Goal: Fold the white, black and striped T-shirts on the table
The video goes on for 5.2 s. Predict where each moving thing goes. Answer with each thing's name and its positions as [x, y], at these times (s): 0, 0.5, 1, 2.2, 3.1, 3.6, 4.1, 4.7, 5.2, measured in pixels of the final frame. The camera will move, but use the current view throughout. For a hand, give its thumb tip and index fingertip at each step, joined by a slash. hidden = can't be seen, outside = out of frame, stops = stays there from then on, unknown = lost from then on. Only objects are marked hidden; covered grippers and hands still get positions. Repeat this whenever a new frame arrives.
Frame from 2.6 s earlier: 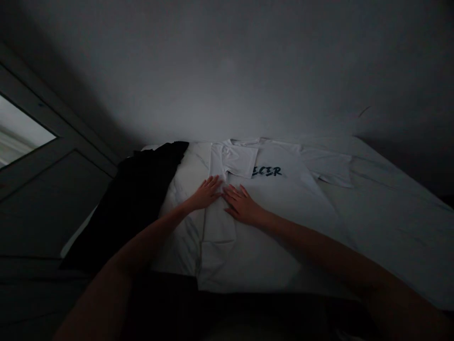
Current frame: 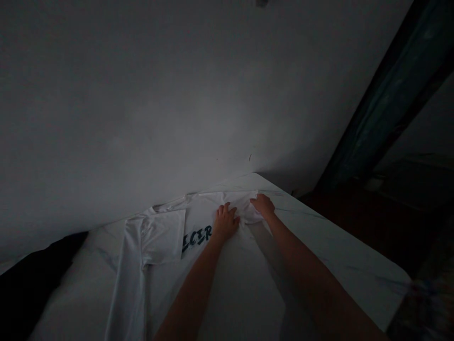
white T-shirt with blue lettering: [202, 275] [196, 291] [201, 292] [193, 299] [189, 290] [189, 309] outside [192, 332] [192, 318]
left hand: [239, 219]/[238, 210] [218, 205]/[213, 203] [213, 191]/[211, 188] [175, 223]/[176, 221] [172, 231]/[171, 224] [180, 228]/[174, 223] unknown
right hand: [250, 200]/[254, 201] [233, 242]/[229, 227] [296, 317]/[293, 310] [226, 246]/[220, 247] [203, 199]/[200, 195] [225, 316]/[223, 274] outside outside [216, 300]/[210, 262]

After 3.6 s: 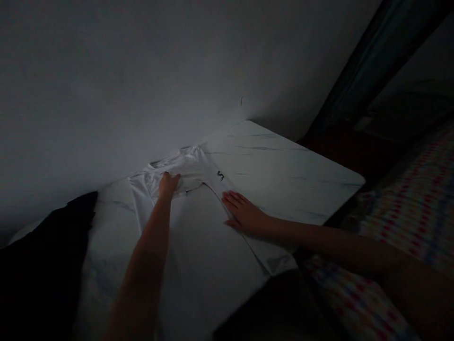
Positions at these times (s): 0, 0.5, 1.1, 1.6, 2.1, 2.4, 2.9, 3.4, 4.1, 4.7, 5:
white T-shirt with blue lettering: [199, 227] [204, 236] [202, 235] [201, 232] [203, 234] [201, 238] [198, 243] [197, 211] [199, 214] [200, 235] [199, 230]
right hand: [225, 223]/[221, 201] [283, 278]/[271, 259] [291, 299]/[284, 300] [217, 216]/[210, 194] [282, 266]/[264, 259] [292, 255]/[276, 263] [291, 269]/[278, 268] [196, 151]/[189, 152] [193, 152]/[192, 151] [211, 199]/[212, 194] unknown

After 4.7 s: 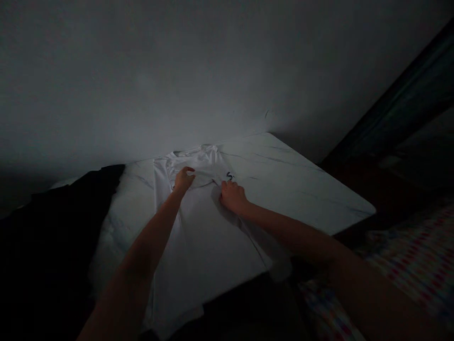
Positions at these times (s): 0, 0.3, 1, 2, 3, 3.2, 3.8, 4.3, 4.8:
white T-shirt with blue lettering: [204, 223] [204, 219] [201, 221] [210, 220] [201, 218] [195, 193] [196, 181] [192, 177] [191, 175]
left hand: [193, 176]/[193, 171] [186, 173]/[188, 166] [241, 224]/[246, 220] [262, 334]/[275, 320] unknown

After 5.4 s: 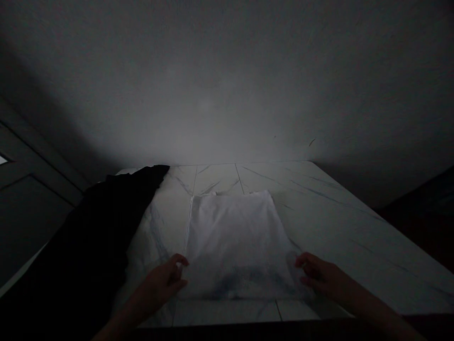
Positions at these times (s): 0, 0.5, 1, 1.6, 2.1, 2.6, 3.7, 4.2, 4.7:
white T-shirt with blue lettering: [238, 242] [238, 241] [237, 238] [239, 239] [242, 241] [282, 210] [310, 172] [270, 174] [270, 174]
black T-shirt: [92, 242] [92, 242] [92, 242] [92, 242] [92, 242] [92, 242] [92, 242] [92, 242] [80, 245]
left hand: [184, 277]/[187, 265] [195, 201]/[192, 198] [194, 197]/[192, 196] [222, 212]/[218, 199] [196, 212]/[192, 202] unknown
right hand: [299, 273]/[297, 267] [265, 196]/[268, 199] [268, 192]/[271, 194] [241, 213]/[238, 200] [267, 207]/[270, 205] [289, 190]/[290, 190] [302, 166]/[302, 162] unknown

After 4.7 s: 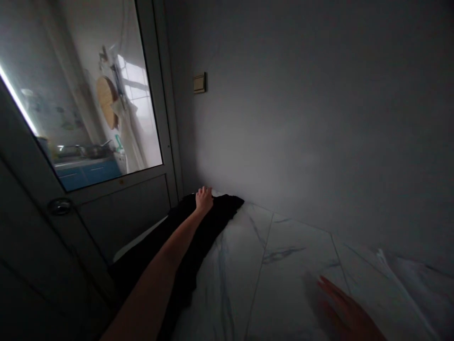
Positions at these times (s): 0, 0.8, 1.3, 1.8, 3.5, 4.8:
black T-shirt: [181, 242] [195, 227] [370, 311] hidden outside [373, 285]
left hand: [213, 199]/[214, 191] [216, 178]/[220, 176] [310, 200]/[302, 202] [279, 159]/[275, 164] [253, 297]/[272, 313] [345, 256]/[345, 256]
right hand: [311, 298]/[300, 277] [275, 276]/[275, 259] [280, 266]/[297, 240] [374, 320]/[356, 309] outside [358, 279]/[336, 247]

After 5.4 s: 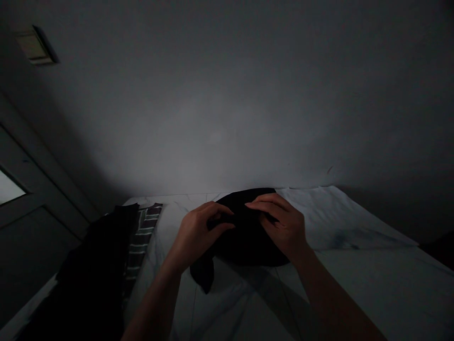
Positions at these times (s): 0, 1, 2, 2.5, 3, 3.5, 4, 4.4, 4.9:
black T-shirt: [241, 235] [225, 234] [226, 146] [243, 215] outside [235, 275] [236, 258] [233, 258] [235, 290]
left hand: [229, 222]/[230, 215] [180, 202]/[182, 204] [132, 47]/[127, 59] [163, 186]/[167, 187] [114, 156]/[114, 169] [192, 207]/[191, 207] [194, 198]/[193, 197] [216, 205]/[212, 197] [194, 227]/[194, 214]
right hand: [259, 207]/[245, 206] [269, 203]/[269, 202] [308, 60]/[325, 63] [364, 199]/[347, 207] [389, 144]/[371, 157] [261, 204]/[263, 206] [255, 195]/[255, 196] [237, 207]/[239, 199] [256, 227]/[254, 215]

